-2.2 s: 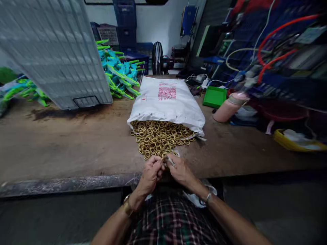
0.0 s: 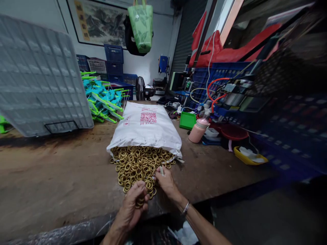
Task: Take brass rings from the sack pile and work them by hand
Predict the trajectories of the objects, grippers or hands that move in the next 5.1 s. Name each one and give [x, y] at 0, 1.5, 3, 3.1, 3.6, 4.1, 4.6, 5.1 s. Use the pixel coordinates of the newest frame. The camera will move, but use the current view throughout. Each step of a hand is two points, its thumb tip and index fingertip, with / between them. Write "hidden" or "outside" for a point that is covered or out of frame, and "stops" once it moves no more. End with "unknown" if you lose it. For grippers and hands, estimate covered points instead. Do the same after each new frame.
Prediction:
small trimming knife: [161, 171] [158, 182] [157, 177] [157, 174] [152, 171] [158, 169] [155, 177] [156, 180]
handful of brass rings: [141, 199] [148, 191] [146, 206] [142, 208] [135, 202] [140, 190] [143, 188] [144, 192]
left hand: [145, 185]/[145, 185] [153, 187]/[152, 194] [150, 194]/[150, 202] [146, 191]/[149, 201] [137, 187]/[140, 191] [145, 184]/[146, 184] [146, 186]/[149, 188] [146, 186]/[146, 192]
right hand: [156, 172]/[156, 174] [152, 182]/[155, 189] [159, 181]/[155, 180] [158, 176]/[155, 176] [152, 172]/[150, 173] [152, 173]/[153, 175] [147, 179]/[150, 187] [150, 181]/[151, 187]

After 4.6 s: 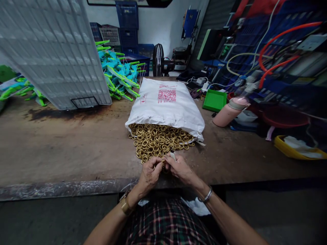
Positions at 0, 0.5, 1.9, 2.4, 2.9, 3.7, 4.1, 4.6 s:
small trimming knife: [172, 156] [173, 158] [169, 147] [166, 162] [168, 159] [169, 162] [163, 166] [182, 150]
handful of brass rings: [160, 164] [161, 167] [151, 172] [156, 163] [155, 166] [155, 167] [155, 167] [152, 177]
left hand: [163, 163]/[166, 165] [163, 163]/[163, 168] [154, 159]/[156, 162] [158, 160]/[158, 159] [161, 163]/[160, 165] [159, 164]/[159, 169] [159, 163]/[158, 169] [155, 164]/[156, 171]
right hand: [164, 156]/[166, 164] [167, 158]/[167, 164] [168, 147]/[167, 149] [166, 164]/[162, 164] [161, 159]/[163, 167] [164, 160]/[162, 165] [166, 169]/[161, 168] [181, 152]/[178, 153]

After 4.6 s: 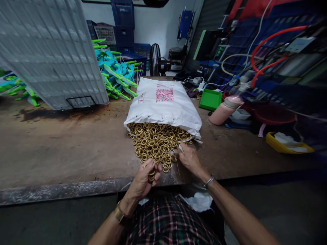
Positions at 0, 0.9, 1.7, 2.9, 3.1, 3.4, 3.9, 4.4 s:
small trimming knife: [180, 148] [182, 147] [186, 158] [202, 202] [201, 200] [195, 193] [189, 179] [183, 174]
handful of brass rings: [152, 175] [155, 171] [166, 177] hidden hidden hidden hidden hidden
small bunch of brass rings: hidden hidden hidden [192, 201] [191, 199] [185, 190] [179, 176] [176, 178]
left hand: [155, 162]/[156, 169] [158, 161]/[160, 161] [173, 169]/[174, 176] unknown
right hand: [179, 150]/[177, 151] [178, 147]/[176, 148] [178, 156]/[176, 157] [194, 200]/[194, 206] [195, 198]/[193, 202] [189, 190]/[185, 188] [181, 177]/[178, 178] [177, 172]/[177, 180]

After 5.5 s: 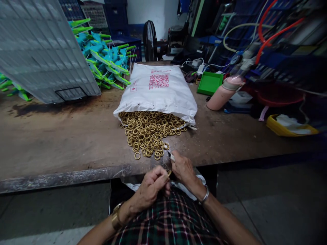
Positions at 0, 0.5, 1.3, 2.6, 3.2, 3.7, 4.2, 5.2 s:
small trimming knife: [172, 157] [167, 148] [172, 149] [164, 158] [174, 144] [169, 143] [167, 150] [167, 154]
small bunch of brass rings: [169, 174] [155, 176] [160, 155] [158, 158] [153, 170] [151, 167] [157, 155] [156, 157]
left hand: [166, 173]/[166, 180] [158, 167]/[159, 165] [159, 153]/[162, 153] [159, 154]/[158, 158] [158, 157]/[160, 163] [154, 155]/[155, 159] [158, 153]/[159, 158] [157, 155]/[156, 162]
right hand: [174, 160]/[169, 158] [169, 149]/[165, 148] [163, 153]/[165, 156] [166, 161]/[162, 161] [173, 146]/[173, 145] [168, 144]/[169, 143] [159, 152]/[161, 154] [161, 153]/[162, 159]

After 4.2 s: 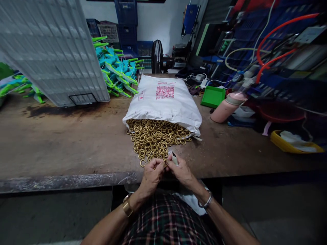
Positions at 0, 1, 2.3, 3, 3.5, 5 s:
small trimming knife: [174, 159] [173, 163] [168, 148] [172, 152] [169, 155] [164, 164]
small bunch of brass rings: [163, 163] [163, 165] [152, 176] [160, 161] [159, 164] [158, 165]
left hand: [166, 162]/[166, 167] [164, 163]/[163, 170] [157, 165]/[159, 163] [162, 160]/[163, 159] [160, 161]/[160, 163] [159, 161]/[158, 168]
right hand: [166, 160]/[168, 163] [168, 161]/[168, 167] [168, 149]/[166, 151] [163, 154]/[162, 155] [161, 156]/[163, 162] [168, 169]/[162, 168]

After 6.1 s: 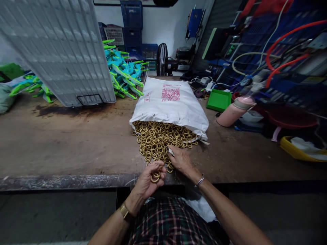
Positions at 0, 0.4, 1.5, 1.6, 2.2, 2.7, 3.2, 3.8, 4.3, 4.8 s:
small trimming knife: [171, 152] [176, 153] [174, 160] [173, 158] [172, 167] [170, 167] [171, 152] [170, 151] [178, 150] [177, 154]
small bunch of brass rings: [155, 176] [158, 170] [166, 166] [166, 167] [166, 168] [166, 169] [157, 178] [156, 170] [160, 159] [167, 162]
left hand: [159, 164]/[162, 164] [162, 158]/[161, 160] [169, 161]/[168, 167] [169, 162]/[168, 168] [167, 163]/[166, 169] [167, 164]/[165, 171] [160, 164]/[163, 172] [159, 160]/[161, 164] [164, 155]/[163, 155] [169, 156]/[168, 159]
right hand: [170, 153]/[167, 152] [171, 153]/[168, 155] [167, 159]/[169, 168] [168, 159]/[169, 168] [174, 169]/[169, 171] [174, 172]/[167, 170] [171, 153]/[169, 152] [171, 152]/[169, 151] [171, 150]/[171, 154] [170, 154]/[173, 163]

